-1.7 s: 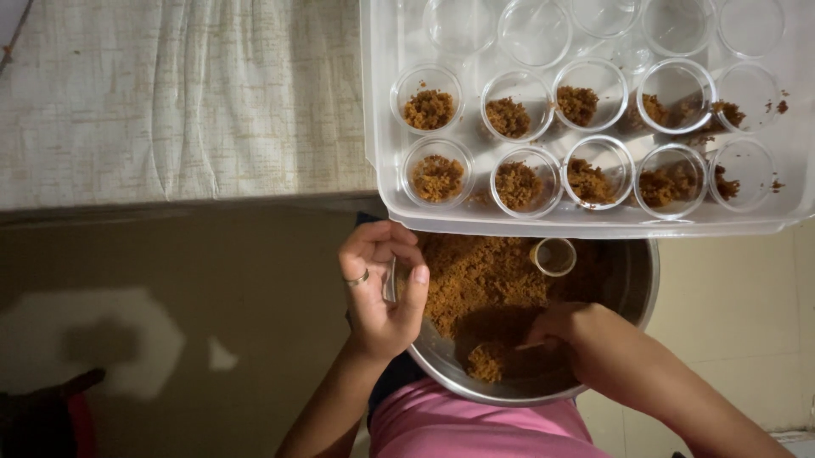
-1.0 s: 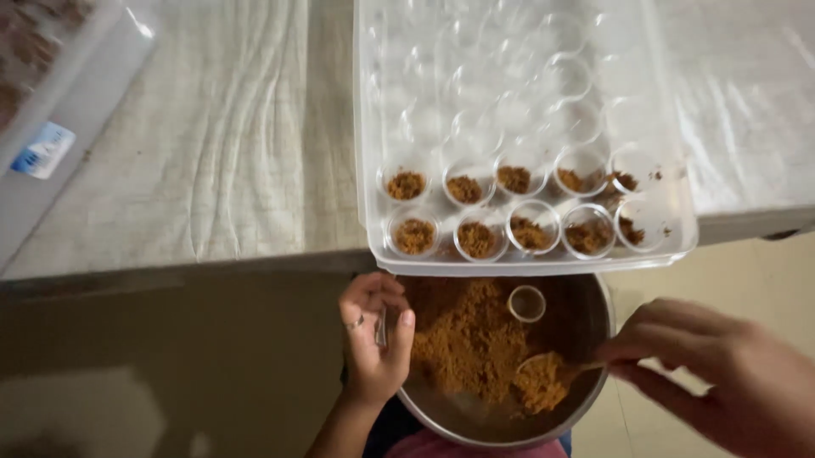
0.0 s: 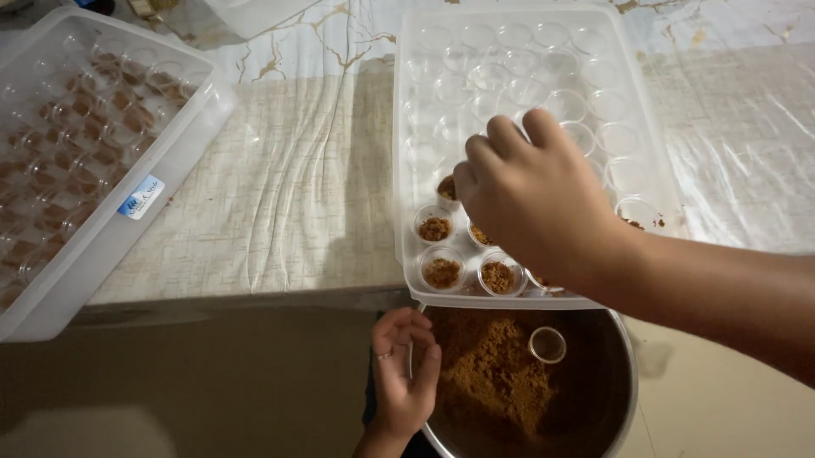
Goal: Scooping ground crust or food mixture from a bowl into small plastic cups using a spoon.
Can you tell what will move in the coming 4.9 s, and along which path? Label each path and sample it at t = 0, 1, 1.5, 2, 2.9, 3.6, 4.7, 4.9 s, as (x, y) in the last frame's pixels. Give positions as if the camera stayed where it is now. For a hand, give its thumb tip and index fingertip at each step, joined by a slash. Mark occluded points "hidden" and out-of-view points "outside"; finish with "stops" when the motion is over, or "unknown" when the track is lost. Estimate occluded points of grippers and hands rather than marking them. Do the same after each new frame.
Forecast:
metal spoon: (524, 262) (553, 410) (543, 432) (541, 421) (582, 443) (610, 241) (636, 268) (590, 388)
right hand: (476, 172)/(494, 169) (583, 416)/(574, 406) (578, 428)/(559, 430) (557, 416)/(552, 416) (611, 428)/(595, 424) (647, 230)/(634, 231) (665, 292)/(651, 270) (637, 402)/(613, 380)

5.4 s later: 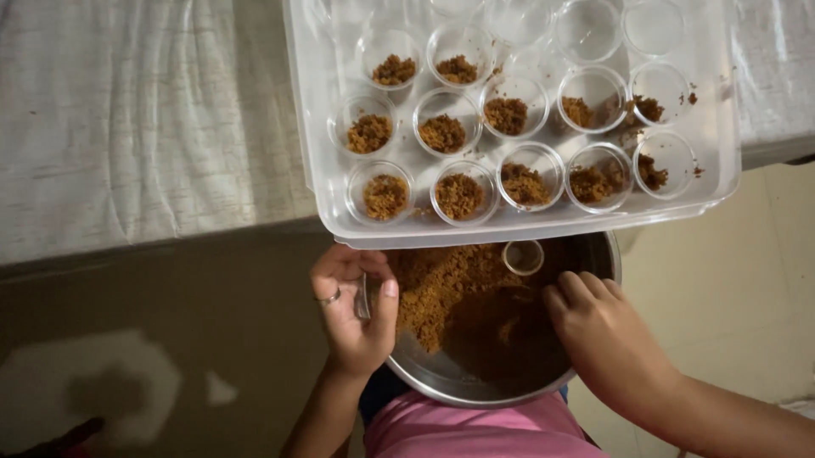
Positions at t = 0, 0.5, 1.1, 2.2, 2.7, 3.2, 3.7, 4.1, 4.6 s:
metal spoon: (530, 318) (528, 325) (529, 338) (609, 314) outside outside (721, 33) (539, 317) (509, 329)
left hand: (390, 282)/(355, 249) (392, 284)/(357, 252) (392, 284)/(359, 251) (388, 268)/(355, 233) (387, 266)/(356, 230) (390, 263)/(360, 224) (388, 266)/(359, 230) (388, 277)/(351, 243) (392, 279)/(357, 245)
right hand: (572, 328)/(550, 298) (566, 330)/(547, 308) (573, 345)/(544, 334) (667, 314)/(632, 300) outside outside (785, 93)/(790, 64) (579, 334)/(562, 317) (545, 335)/(521, 323)

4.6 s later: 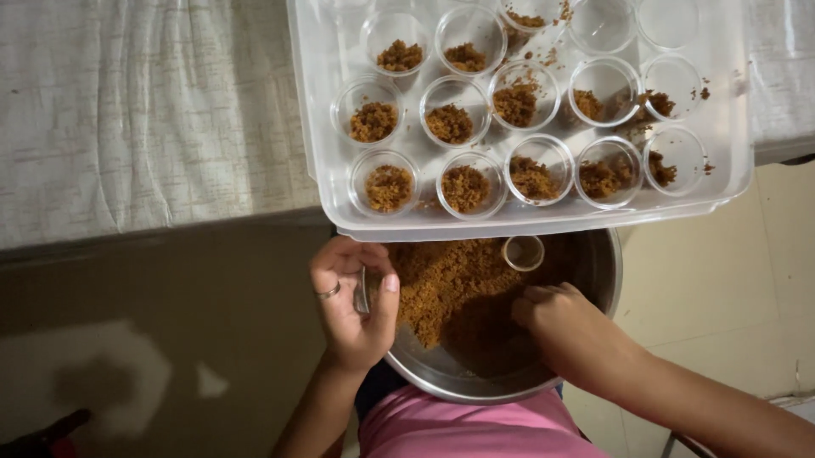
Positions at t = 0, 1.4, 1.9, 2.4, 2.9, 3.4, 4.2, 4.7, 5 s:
metal spoon: (509, 326) (710, 40) outside outside (545, 308) (527, 325) (499, 350) (506, 340) (527, 336)
left hand: (392, 277)/(356, 242) (390, 265)/(356, 227) (390, 260)/(359, 221) (392, 261)/(362, 222) (390, 272)/(356, 237) (390, 278)/(356, 244) (389, 275)/(356, 241) stops
right hand: (546, 333)/(522, 320) outside/(789, 37) outside outside (587, 329)/(567, 304) (557, 331)/(534, 306) (533, 356)/(509, 345) (536, 352)/(515, 338) (574, 346)/(553, 332)

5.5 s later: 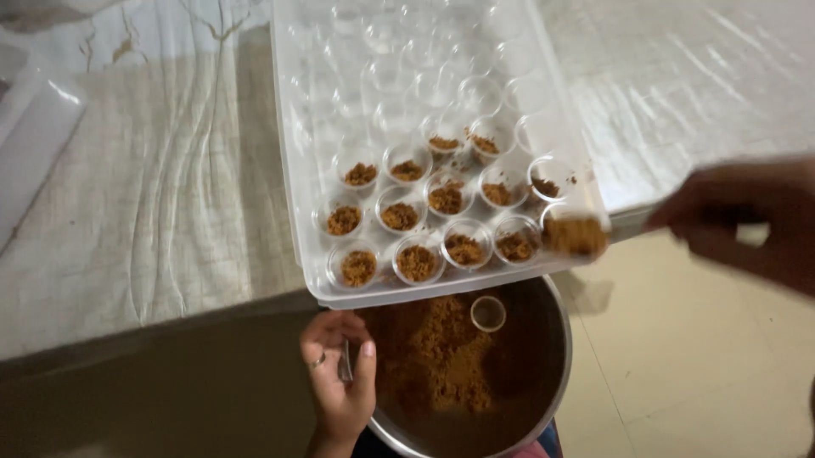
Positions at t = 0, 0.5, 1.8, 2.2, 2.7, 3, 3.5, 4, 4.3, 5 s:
metal spoon: (611, 230) (604, 127) (612, 103) (598, 103) (538, 121) hidden hidden hidden (487, 387) (448, 403)
left hand: (369, 344)/(339, 316) (371, 340)/(341, 310) (369, 342)/(341, 310) (369, 344)/(339, 313) (370, 347)/(340, 315) (370, 351)/(341, 321) (373, 354)/(340, 324) (369, 358)/(337, 330) stops
right hand: (677, 239)/(656, 229) (668, 131)/(659, 121) (666, 98)/(670, 93) (651, 96)/(658, 93) (580, 109)/(591, 108) unknown

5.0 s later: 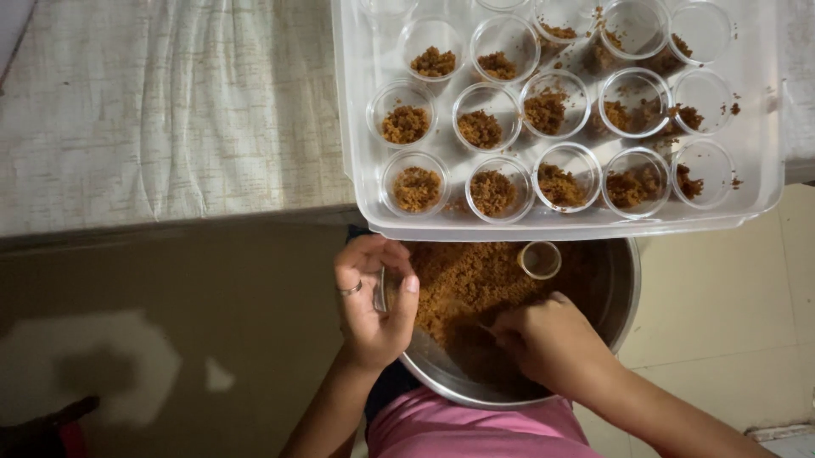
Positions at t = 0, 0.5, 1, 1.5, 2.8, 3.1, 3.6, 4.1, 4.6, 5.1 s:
metal spoon: (481, 326) (471, 344) (472, 340) (480, 333) (483, 317) (488, 335) (508, 343) (618, 298) outside outside
right hand: (503, 344)/(490, 335) (490, 360)/(476, 350) (509, 341)/(488, 328) (499, 357)/(490, 343) (527, 341)/(503, 317) (521, 353)/(507, 343) (550, 350)/(532, 337) (689, 322)/(653, 299) outside outside

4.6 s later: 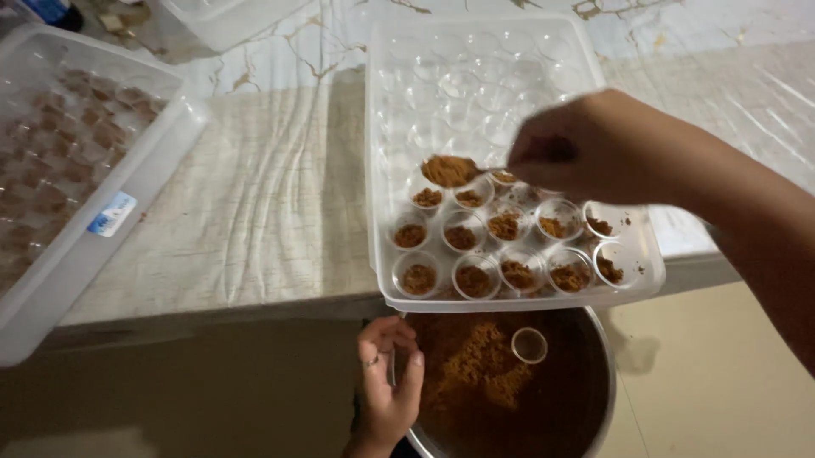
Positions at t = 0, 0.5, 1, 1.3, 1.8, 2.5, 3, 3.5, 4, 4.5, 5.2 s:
metal spoon: (481, 170) (432, 137) (457, 139) (541, 361) (458, 375) (453, 398) (541, 396) (533, 177) (473, 136) (516, 114) (477, 369)
right hand: (513, 174)/(514, 174) (453, 127)/(469, 134) (483, 168)/(488, 159) (575, 380)/(565, 355) (501, 421)/(464, 373) (482, 424)/(454, 393) (600, 413)/(550, 390) (577, 183)/(557, 169) (499, 128)/(499, 126) (562, 147)/(558, 131) (505, 398)/(492, 374)

